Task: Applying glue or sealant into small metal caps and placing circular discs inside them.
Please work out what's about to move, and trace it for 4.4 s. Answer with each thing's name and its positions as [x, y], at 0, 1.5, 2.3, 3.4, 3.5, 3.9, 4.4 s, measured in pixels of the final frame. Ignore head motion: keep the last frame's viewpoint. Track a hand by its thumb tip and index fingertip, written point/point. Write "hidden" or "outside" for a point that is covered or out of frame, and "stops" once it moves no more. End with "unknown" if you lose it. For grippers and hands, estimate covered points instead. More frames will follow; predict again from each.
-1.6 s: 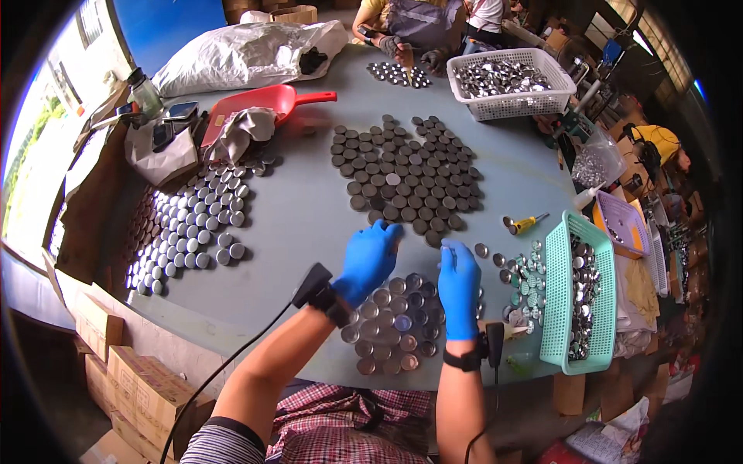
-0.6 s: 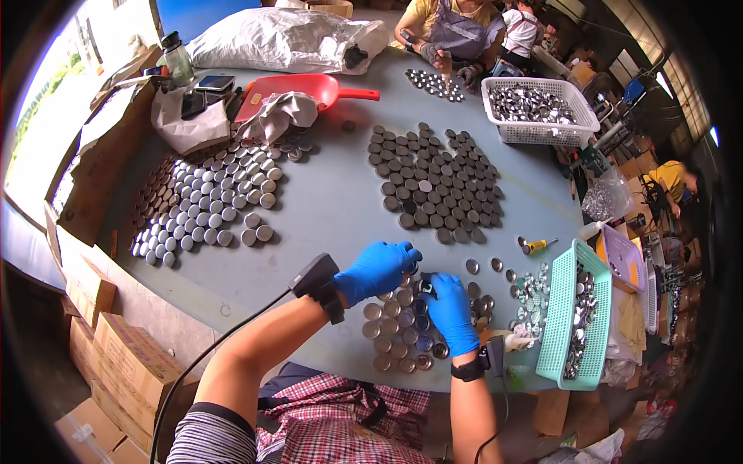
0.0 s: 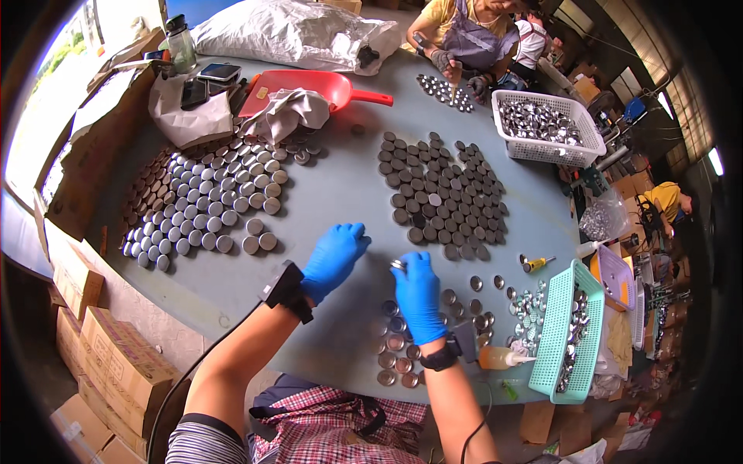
round metal cap: [398, 264] [320, 246] stops
round metal cap: hidden hidden hidden hidden hidden [412, 288] [381, 288]
left hand: [362, 252]/[365, 245] [385, 310]/[395, 298] [353, 288]/[360, 271] [387, 300]/[397, 290] [374, 316]/[380, 308] [347, 319]/[357, 309] [383, 250]/[384, 233]
right hand: [396, 272]/[405, 267] [448, 301]/[453, 286] [465, 249]/[468, 252] [416, 318]/[413, 304] [417, 316]/[414, 303] [409, 294]/[416, 289] [454, 239]/[463, 237]

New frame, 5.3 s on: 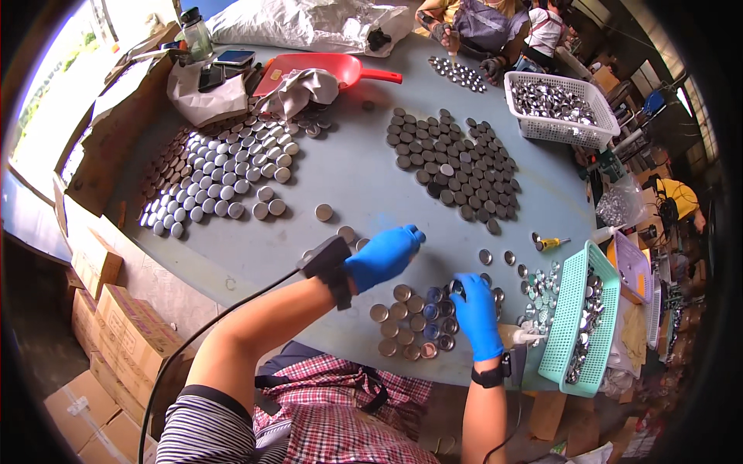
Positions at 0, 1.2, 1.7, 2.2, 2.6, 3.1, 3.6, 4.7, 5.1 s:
round metal cap: hidden hidden hidden hidden hidden hidden [461, 269] [401, 252] [377, 245]
left hand: [409, 253]/[414, 245] [374, 296]/[379, 285] [366, 250]/[376, 234] [438, 196]/[434, 182] [421, 219]/[423, 212] [442, 286]/[444, 275] [411, 268]/[415, 259] [440, 239]/[448, 229] [415, 276]/[422, 267]
right hand: [453, 292]/[456, 273] [439, 265]/[447, 264] [430, 214]/[437, 209] [458, 228]/[468, 218] [458, 246]/[466, 231] [469, 290]/[474, 278] [455, 270]/[464, 265] [461, 255]/[466, 242] [474, 308]/[477, 291]

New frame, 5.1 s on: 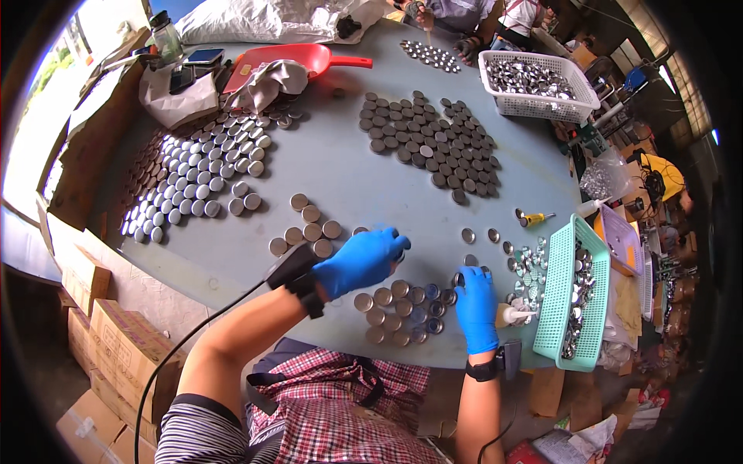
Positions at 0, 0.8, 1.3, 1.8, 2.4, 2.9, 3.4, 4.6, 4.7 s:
round metal cap: hidden [449, 264] [341, 216] stops
left hand: [395, 260]/[401, 250] [348, 298]/[359, 279] [346, 273]/[357, 251] [444, 202]/[444, 188] [397, 244]/[405, 238] [377, 301]/[381, 288] [366, 297]/[372, 283] [402, 204]/[402, 182] [399, 212]/[400, 188]
right hand: [458, 288]/[460, 271] [444, 271]/[451, 257] [447, 203]/[451, 200] [449, 236]/[451, 230] [455, 294]/[458, 276] [448, 303]/[451, 286] [417, 261]/[424, 257] [418, 197]/[430, 184] [418, 202]/[431, 189]

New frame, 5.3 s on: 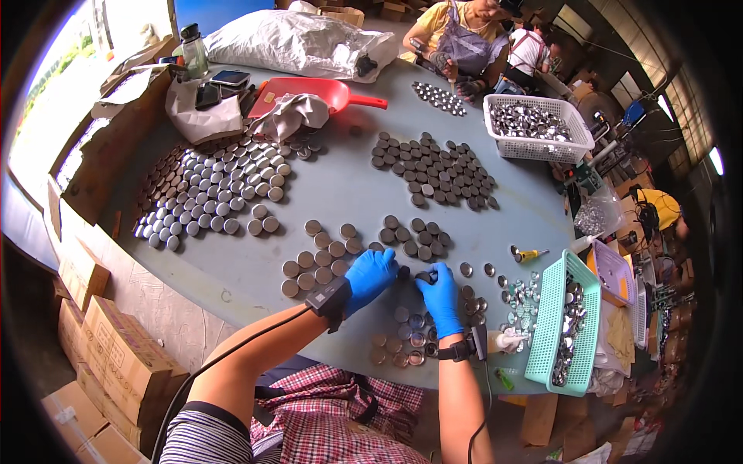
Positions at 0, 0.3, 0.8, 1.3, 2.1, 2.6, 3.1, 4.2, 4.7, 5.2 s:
round metal cap: hidden hidden hidden hidden hidden hidden [442, 302] [381, 280] stops
left hand: [391, 272]/[389, 268] [375, 283]/[374, 280] [401, 317]/[405, 309] [361, 312]/[360, 302] [386, 283]/[388, 273] [407, 336]/[417, 321] [390, 313]/[394, 306] [387, 261]/[388, 249] [387, 311]/[394, 297] [375, 338]/[379, 329]
right hand: [423, 279]/[431, 272] [430, 293]/[438, 286] [424, 326]/[420, 309] [394, 300]/[399, 294] [430, 293]/[438, 288] [433, 324]/[438, 305] [430, 307]/[439, 299] [433, 283]/[440, 273] [442, 323]/[447, 308] [432, 338]/[434, 321]

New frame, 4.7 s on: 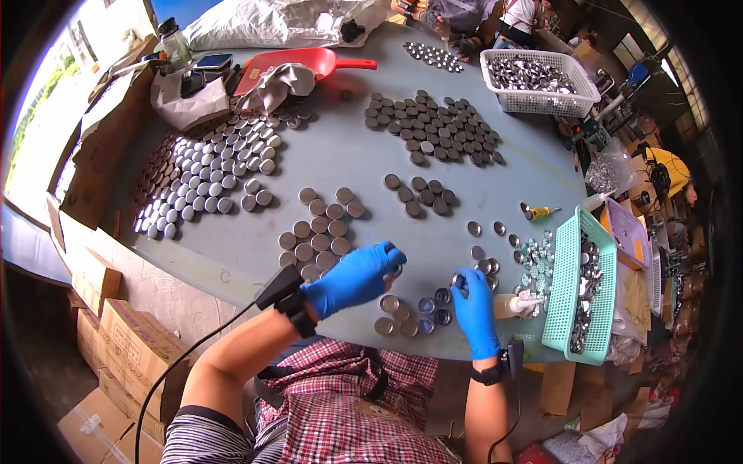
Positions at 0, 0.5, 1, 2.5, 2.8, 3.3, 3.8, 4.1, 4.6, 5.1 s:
round metal cap: hidden hidden hidden hidden hidden hidden hidden hidden [427, 281] [391, 267]
left hand: [392, 278]/[398, 262] [382, 307]/[386, 298] [371, 309]/[373, 297] [390, 183]/[390, 167] [393, 199]/[387, 194] [386, 240]/[385, 230] [405, 308]/[410, 297] [393, 314]/[401, 305] [391, 289]/[395, 281] [379, 312]/[392, 297]
right hand: [452, 288]/[457, 271] [443, 305]/[444, 286] [450, 308]/[450, 294] [414, 234]/[426, 228] [440, 267]/[444, 255] [439, 305]/[444, 286] [433, 312]/[433, 295] [432, 312]/[433, 297] [424, 286]/[429, 280] [437, 246]/[444, 233]

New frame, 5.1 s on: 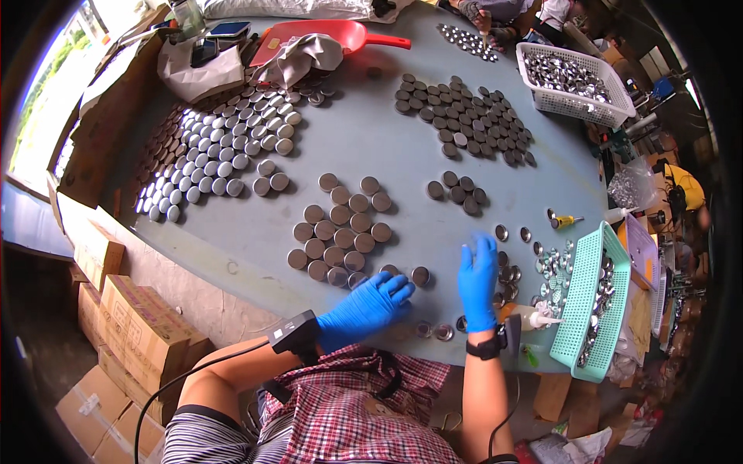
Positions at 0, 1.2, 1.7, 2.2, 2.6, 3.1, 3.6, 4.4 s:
dark round disc: hidden [465, 260] [465, 322] [472, 314] [421, 272] hidden hidden hidden
dark round disc: hidden hidden hidden hidden hidden [460, 198] [477, 292] [445, 332]
left hand: [397, 315]/[413, 300] [422, 231]/[422, 225] [405, 338]/[408, 324] [390, 324]/[401, 311] [368, 318]/[383, 298] [421, 214]/[427, 195] [451, 216]/[451, 205] [420, 332]/[428, 318]
right hand: [464, 249]/[472, 236] [461, 262]/[469, 250] [462, 331]/[469, 315] [463, 317]/[472, 312] [411, 288]/[418, 274] [455, 198]/[464, 192] [469, 298]/[476, 291] [445, 342]/[455, 326]

